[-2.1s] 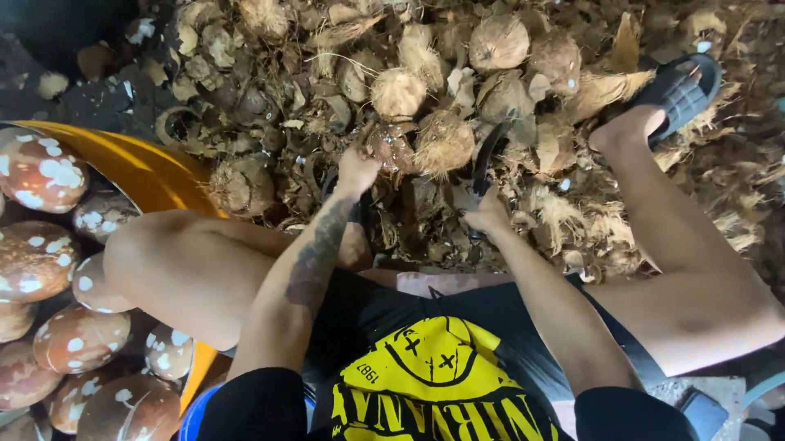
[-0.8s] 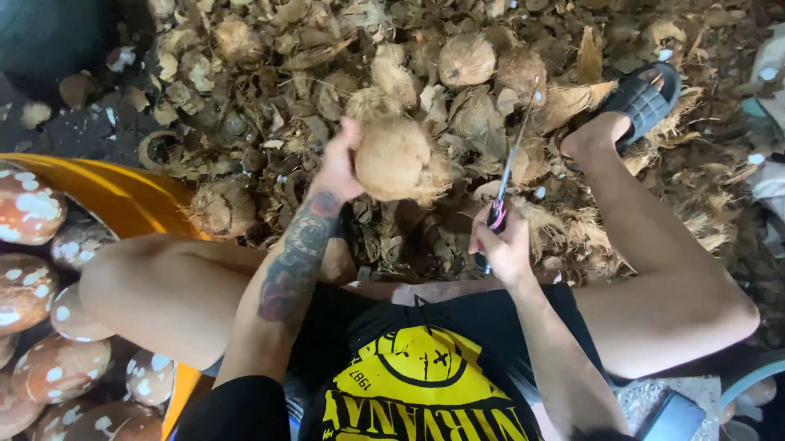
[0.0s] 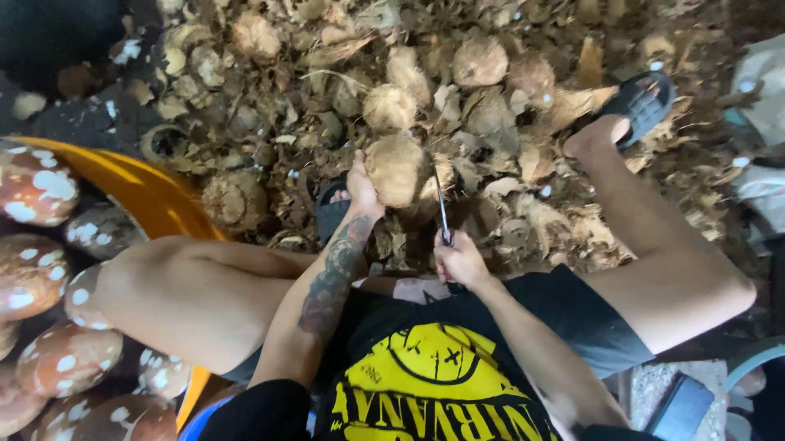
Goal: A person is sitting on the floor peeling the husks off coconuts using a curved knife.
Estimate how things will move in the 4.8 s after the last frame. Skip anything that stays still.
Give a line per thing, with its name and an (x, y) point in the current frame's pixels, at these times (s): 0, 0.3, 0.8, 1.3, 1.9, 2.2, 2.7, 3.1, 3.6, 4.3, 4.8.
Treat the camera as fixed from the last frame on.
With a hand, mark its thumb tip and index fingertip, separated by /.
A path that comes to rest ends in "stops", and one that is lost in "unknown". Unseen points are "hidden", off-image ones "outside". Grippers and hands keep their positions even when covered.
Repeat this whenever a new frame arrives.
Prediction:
husked brown coconut: (397, 170) (397, 161) (394, 161) (388, 169) (404, 168) (419, 185) (435, 205) (435, 202) (420, 204) (406, 184) (385, 164)
curved knife: (442, 211) (604, 247) (629, 258) (472, 176) (457, 170) (466, 168) (493, 163) stops
tuft of coconut husk: hidden hidden hidden hidden hidden hidden hidden hidden (473, 178) (614, 153) hidden
left hand: (355, 149)/(375, 147) (350, 146)/(368, 135) (350, 150)/(369, 140) (346, 162)/(363, 156) (367, 163)/(382, 159) (396, 175)/(408, 173) (456, 200)/(450, 169) (438, 197)/(452, 158) (429, 196)/(438, 157) (381, 172)/(406, 163) (352, 145)/(381, 139)
right hand: (437, 248)/(439, 263) (462, 240)/(467, 251) (464, 247)/(462, 259) (449, 211)/(451, 207) (449, 198)/(467, 187) (483, 152)/(469, 160) (532, 157)/(494, 191) (525, 143)/(490, 174) (451, 162)/(447, 174) (669, 138)/(616, 134) (517, 189)/(540, 186)

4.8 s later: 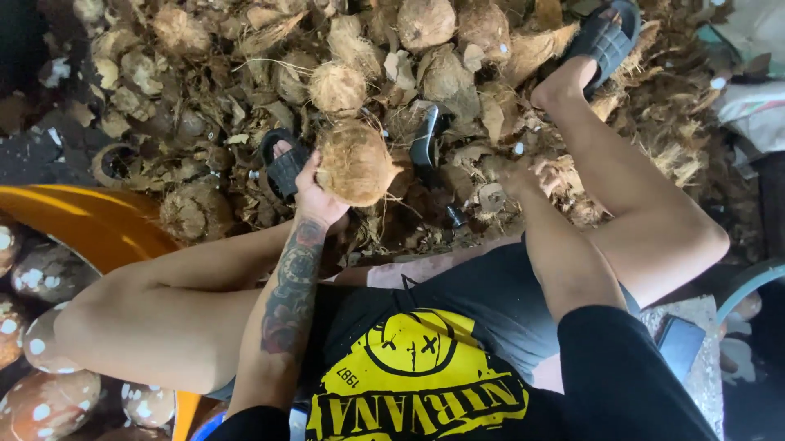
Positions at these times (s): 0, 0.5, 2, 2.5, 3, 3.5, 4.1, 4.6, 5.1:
husked brown coconut: (355, 163) (359, 168) (370, 178) (370, 178) (372, 172) (355, 177) (345, 176) (355, 167) (357, 170)
curved knife: (426, 153) (426, 159) (356, 238) (362, 244) (360, 206) (357, 226) (369, 229) (397, 239) (356, 229)
left hand: (314, 149)/(343, 139) (312, 150)/(350, 142) (340, 161)/(359, 159) (334, 162)/(354, 161) (335, 165)/(357, 157) (307, 160)/(344, 145) (298, 160)/(335, 143) (318, 152)/(343, 145) (327, 151)/(340, 144)
right hand: (497, 169)/(521, 162) (446, 207)/(464, 174) (418, 269)/(424, 277) (409, 262)/(412, 265) (420, 273)/(427, 264) (437, 243)/(437, 258) (432, 261)/(433, 271) (423, 252)/(424, 265) (418, 254)/(424, 254)

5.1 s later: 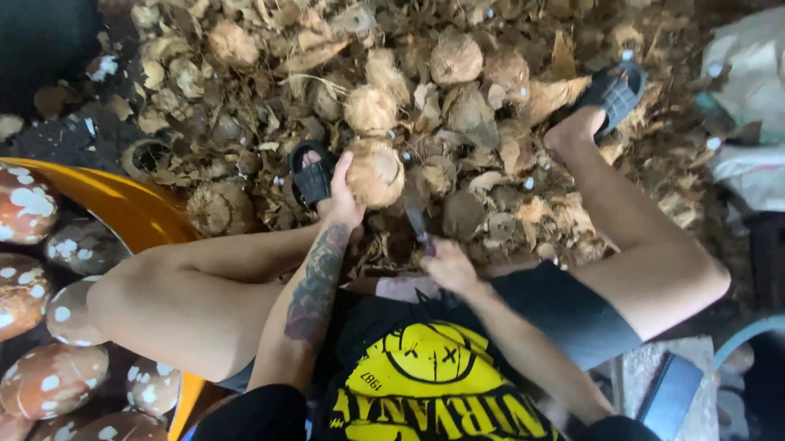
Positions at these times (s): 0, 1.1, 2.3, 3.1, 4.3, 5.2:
husked brown coconut: (374, 174) (387, 177) (380, 168) (378, 179) (392, 178) (378, 188)
curved knife: (417, 220) (557, 194) (631, 231) (440, 233) (442, 230) (654, 285)
left hand: (348, 153)/(360, 147) (351, 157)/(369, 156) (345, 150)/(365, 149) (343, 152)/(366, 150) (376, 177)/(374, 153) (358, 169)/(372, 171)
right hand: (429, 261)/(434, 262) (465, 270)/(476, 264) (469, 261)/(471, 264) (439, 268)/(442, 279) (431, 287)/(438, 301) (478, 298)/(487, 308)

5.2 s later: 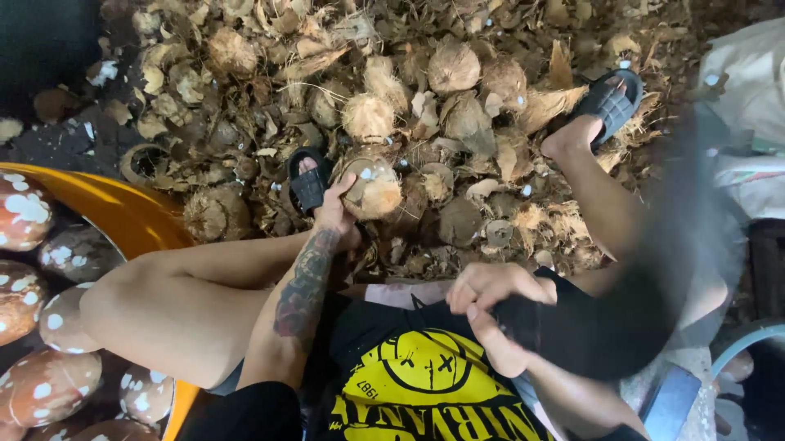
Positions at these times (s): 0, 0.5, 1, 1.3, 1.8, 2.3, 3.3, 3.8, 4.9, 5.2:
curved knife: (638, 288) (495, 198) (443, 215) (518, 319) (574, 320) (537, 231) (440, 218) (450, 219) (436, 206) (481, 251)
left hand: (348, 169)/(363, 170) (338, 164)/(367, 168) (330, 159)/(359, 160) (336, 166)/(357, 165) (331, 163)/(354, 165) (325, 166)/(348, 163) (344, 159)/(367, 154) (328, 151)/(358, 148) (339, 156)/(360, 157) (341, 163)/(356, 165)
right hand: (464, 301)/(473, 311) (456, 258)/(457, 275) (445, 267)/(451, 290) (432, 273)/(438, 275) (441, 271)/(445, 272) (440, 260)/(447, 261) (434, 266)/(436, 289) (443, 257)/(439, 267) (436, 255)/(434, 268) (429, 260)/(437, 266)

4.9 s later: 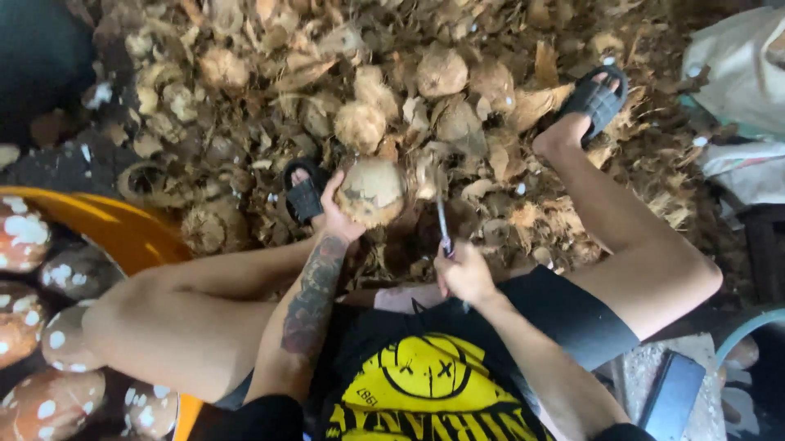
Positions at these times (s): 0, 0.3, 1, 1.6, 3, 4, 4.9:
curved knife: (442, 220) (489, 265) (415, 233) (565, 266) (580, 226) (436, 265) (567, 306)
right hand: (443, 269)/(441, 282) (436, 275)/(445, 281) (423, 278)/(429, 289) (442, 320)/(454, 313) (467, 287)/(481, 290) (423, 284)/(428, 311) (447, 271)/(453, 285)

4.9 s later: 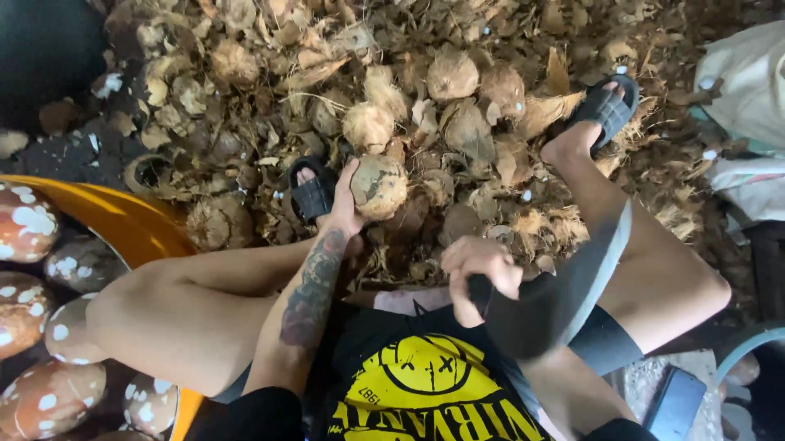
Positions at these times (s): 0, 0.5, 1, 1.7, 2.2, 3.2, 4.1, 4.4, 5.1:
husked brown coconut: (378, 187) (376, 184) (386, 193) (372, 177) (373, 188) (380, 167) (380, 174) (332, 157) outside
curved knife: (564, 294) (562, 257) (523, 221) (444, 219) (514, 310) (523, 243) (444, 207) (416, 211) outside
left hand: (351, 155)/(374, 165) (349, 155)/(372, 161) (359, 164)/(377, 169) (344, 153)/(364, 153) (344, 147)/(370, 155) (351, 135)/(385, 143) (351, 145)/(373, 152) (293, 141)/(319, 138) outside
right hand: (443, 261)/(450, 274) (453, 252)/(455, 265) (451, 263)/(458, 278) (435, 264)/(433, 269) (433, 264)/(436, 261) (449, 264)/(449, 257) (430, 263)/(431, 271) (417, 272)/(419, 282) outside

